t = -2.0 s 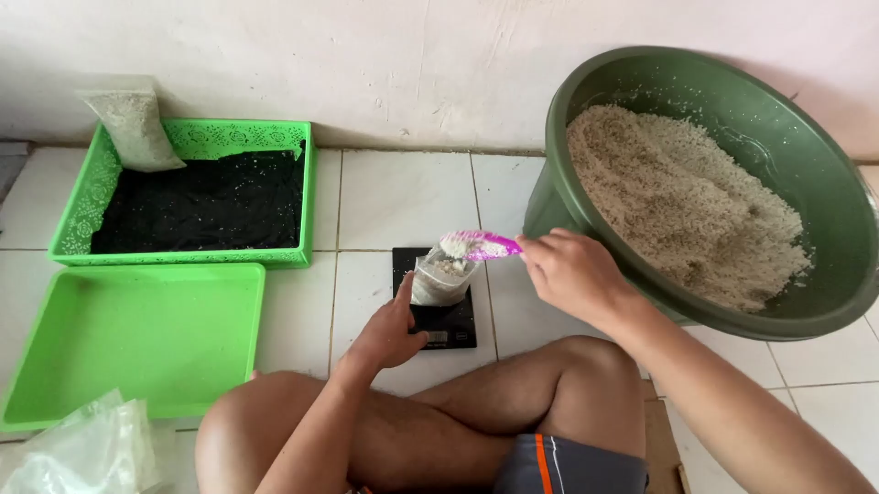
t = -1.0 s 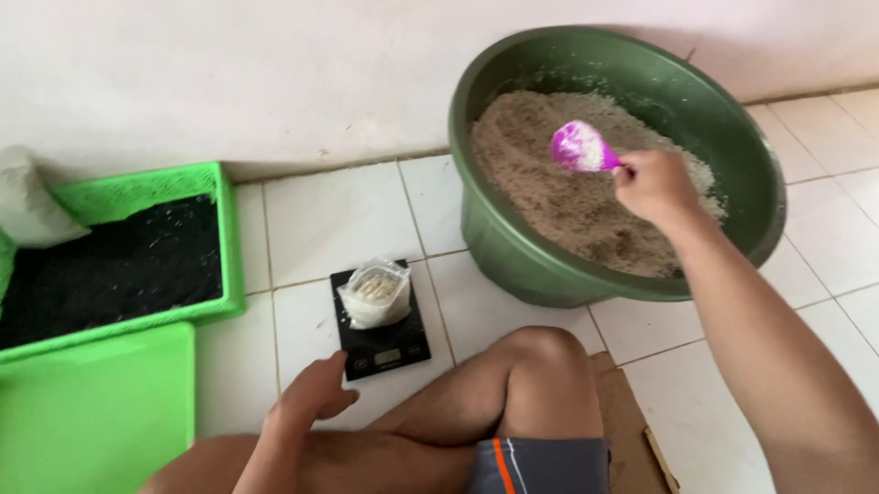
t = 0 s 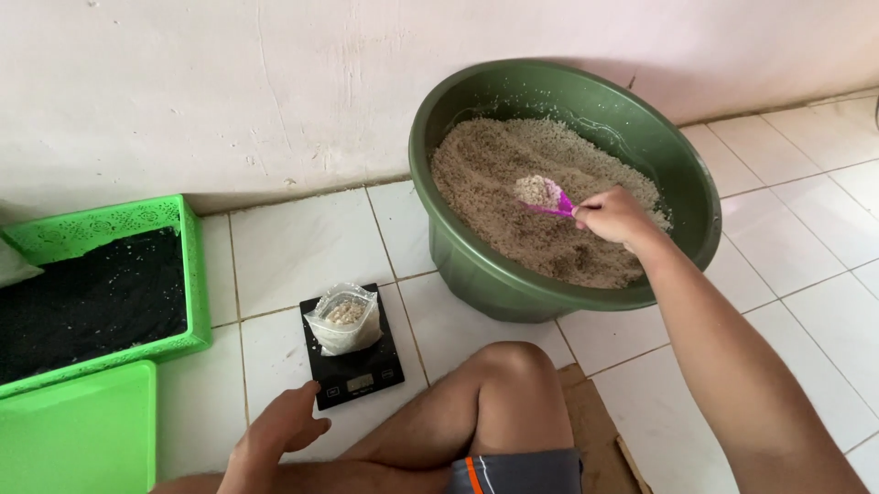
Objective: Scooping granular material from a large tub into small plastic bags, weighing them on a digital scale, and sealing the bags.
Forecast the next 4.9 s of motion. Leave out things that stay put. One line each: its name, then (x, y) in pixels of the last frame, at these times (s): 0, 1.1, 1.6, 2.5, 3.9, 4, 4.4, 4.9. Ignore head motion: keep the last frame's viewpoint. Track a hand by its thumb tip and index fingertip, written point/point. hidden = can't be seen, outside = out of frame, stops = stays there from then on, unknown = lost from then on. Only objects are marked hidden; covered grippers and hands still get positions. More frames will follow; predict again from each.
purple plastic scoop: (549, 198) (427, 243) (372, 284) (484, 182) (546, 214) (548, 209) (532, 192) (399, 262)
left hand: (321, 426)/(315, 399) (341, 395)/(301, 334) (344, 398)/(309, 330) (314, 379)/(299, 356) (313, 384)/(301, 374) (313, 383)/(300, 371) (320, 378)/(295, 333) (333, 375)/(302, 325)
right hand: (578, 215)/(575, 224) (466, 264)/(457, 256) (409, 284)/(394, 276) (520, 211)/(516, 191) (576, 228)/(573, 230) (579, 226)/(577, 233) (569, 222)/(563, 213) (436, 279)/(424, 269)

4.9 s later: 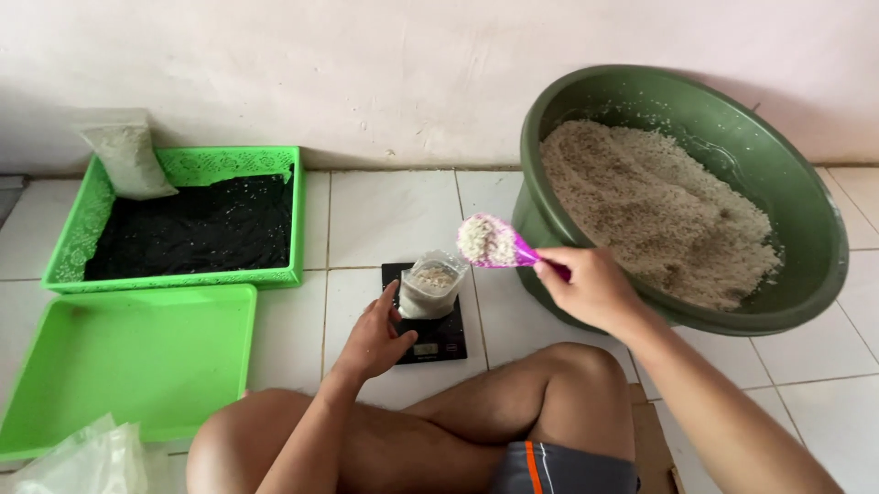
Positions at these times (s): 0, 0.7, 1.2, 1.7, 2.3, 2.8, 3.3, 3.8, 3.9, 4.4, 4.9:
purple plastic scoop: (503, 246) (465, 259) (537, 225) (637, 268) stops
left hand: (413, 338)/(392, 286) (414, 339)/(397, 285) (407, 328)/(397, 292) (395, 298)/(393, 284) (414, 295)/(415, 289) (405, 287)/(408, 284) (406, 291)/(410, 289) (407, 298)/(410, 298) (409, 296)/(411, 295) (406, 299)/(409, 299) (405, 302)/(407, 306)
right hand: (540, 268)/(529, 256) (513, 264)/(498, 255) (574, 248)/(567, 234) (670, 250)/(675, 227) (454, 289)/(453, 287) (458, 279)/(457, 280) (459, 282)/(457, 283) (461, 297)/(459, 292) (466, 296)/(462, 289) (462, 295)/(460, 292) (460, 294)/(454, 288)

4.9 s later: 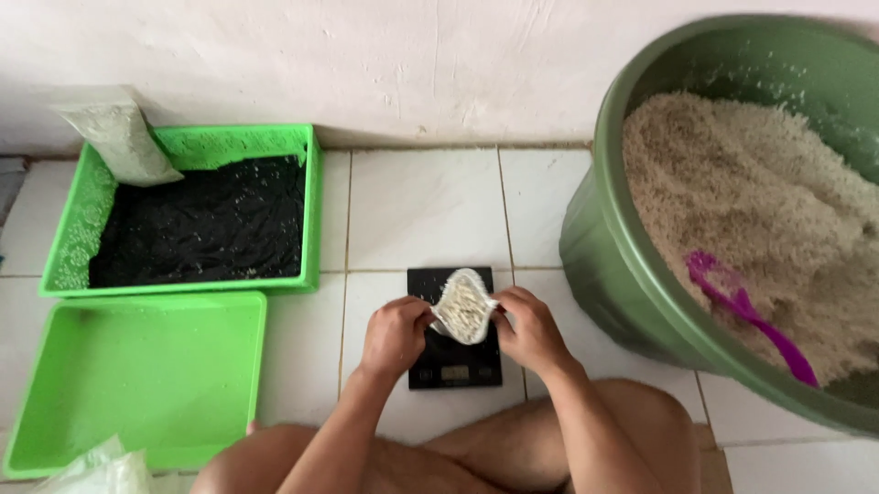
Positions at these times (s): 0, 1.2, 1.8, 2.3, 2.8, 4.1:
small open plastic bag of granules: (463, 307) (461, 307) (469, 316) (462, 317) (466, 320) (460, 329)
left hand: (428, 317)/(431, 323) (424, 323)/(427, 325) (418, 326)/(428, 327) (414, 332)/(420, 330) (438, 328)/(439, 325) (453, 329)/(456, 327)
right hand: (494, 312)/(487, 306) (487, 317)/(489, 316) (494, 319)/(492, 320) (492, 322)/(488, 315) (500, 318)/(492, 311) (471, 325)/(471, 323)

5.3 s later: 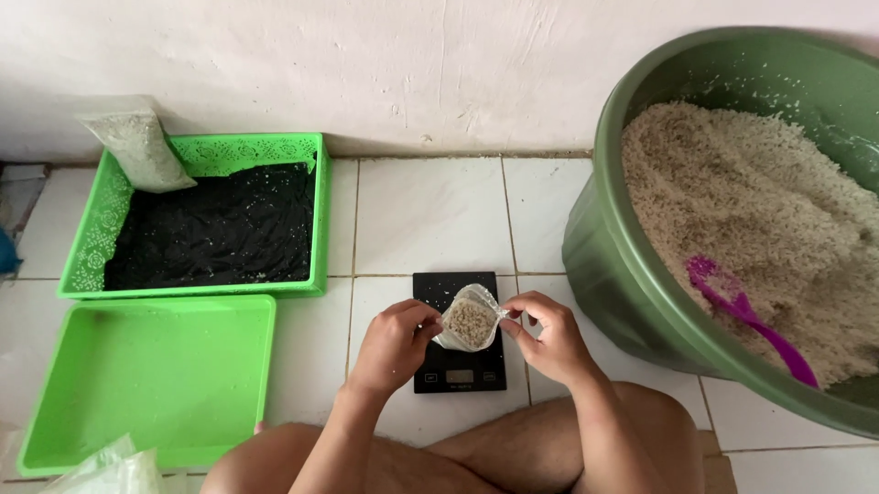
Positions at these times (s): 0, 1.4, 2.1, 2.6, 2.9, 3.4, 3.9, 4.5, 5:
purple plastic scoop: (742, 309) (742, 309) (715, 267) (735, 193) (682, 205) (754, 212) (779, 227) (792, 243) (695, 239)
left hand: (439, 328)/(439, 326) (418, 331)/(398, 318) (403, 343)/(382, 330) (406, 349)/(388, 335) (409, 352)/(393, 336) (412, 354)/(396, 337) (410, 355)/(405, 318) (415, 355)/(407, 312) (425, 363)/(420, 303)
right hand: (502, 321)/(502, 313) (827, 276)/(845, 251) (782, 294)/(775, 310) (795, 225)/(794, 247) (716, 229)/(716, 250) (800, 248)/(793, 251) (831, 275)/(824, 280) (840, 288)/(840, 290) (762, 297)/(753, 284)

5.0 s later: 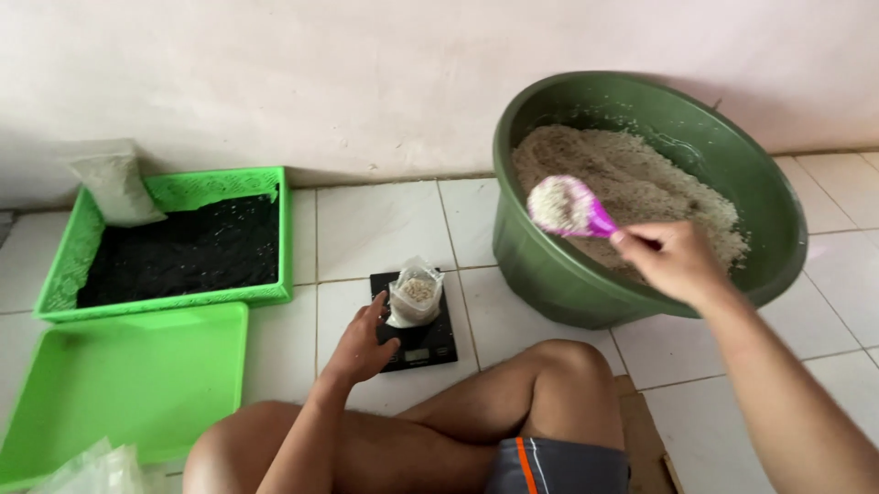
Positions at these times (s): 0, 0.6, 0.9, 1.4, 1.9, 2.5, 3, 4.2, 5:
purple plastic scoop: (577, 211) (449, 256) (444, 263) (444, 265) (587, 175) (645, 212) (609, 216) (642, 210) (565, 190)
left hand: (392, 344)/(384, 295) (402, 349)/(387, 294) (403, 350)/(385, 293) (401, 347)/(385, 292) (388, 355)/(389, 311) (380, 364)/(378, 319) (383, 366)/(380, 320) (380, 368)/(372, 316) (395, 349)/(372, 297)
right hand: (621, 241)/(618, 237) (482, 269)/(481, 261) (481, 264)/(480, 262) (482, 273)/(490, 272) (611, 219)/(598, 216) (681, 224)/(689, 245) (639, 222)/(637, 238) (674, 226)/(678, 234) (608, 214)/(607, 220)

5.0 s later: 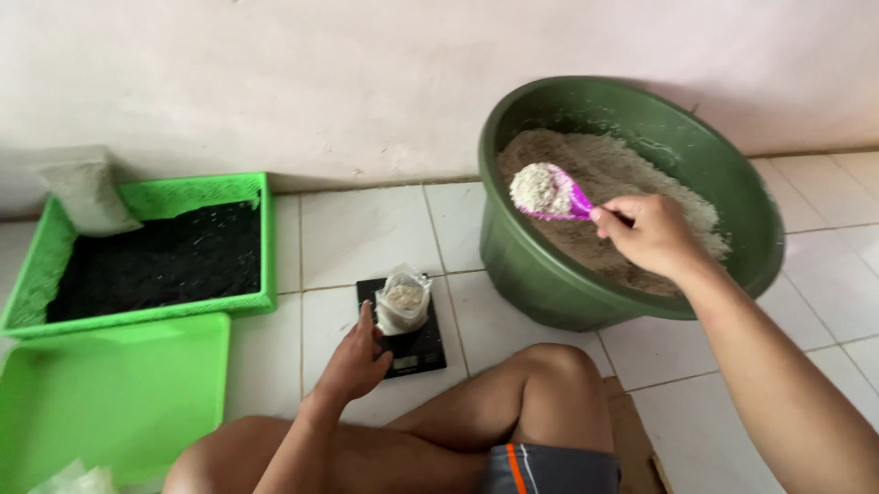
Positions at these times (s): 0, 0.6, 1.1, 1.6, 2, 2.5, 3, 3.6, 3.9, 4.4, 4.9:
purple plastic scoop: (555, 195) (440, 256) (432, 265) (408, 276) (472, 222) (604, 145) (594, 205) (593, 212) (594, 206) (606, 194) (532, 202)
left hand: (386, 358)/(362, 305) (394, 358)/(369, 300) (394, 358)/(369, 301) (395, 359)/(368, 300) (373, 361)/(363, 334) (367, 388)/(356, 377) (367, 393)/(354, 378) (369, 390)/(362, 373) (368, 390)/(359, 373) (368, 389)/(362, 365) (376, 343)/(350, 299)
right hand: (598, 219)/(598, 224) (480, 264)/(476, 262) (471, 266)/(468, 263) (445, 274)/(439, 270) (512, 229)/(508, 225) (640, 179)/(635, 184) (628, 207)/(620, 228) (622, 223)/(620, 228) (624, 220)/(622, 221) (635, 217)/(633, 228) (575, 232)/(571, 228)

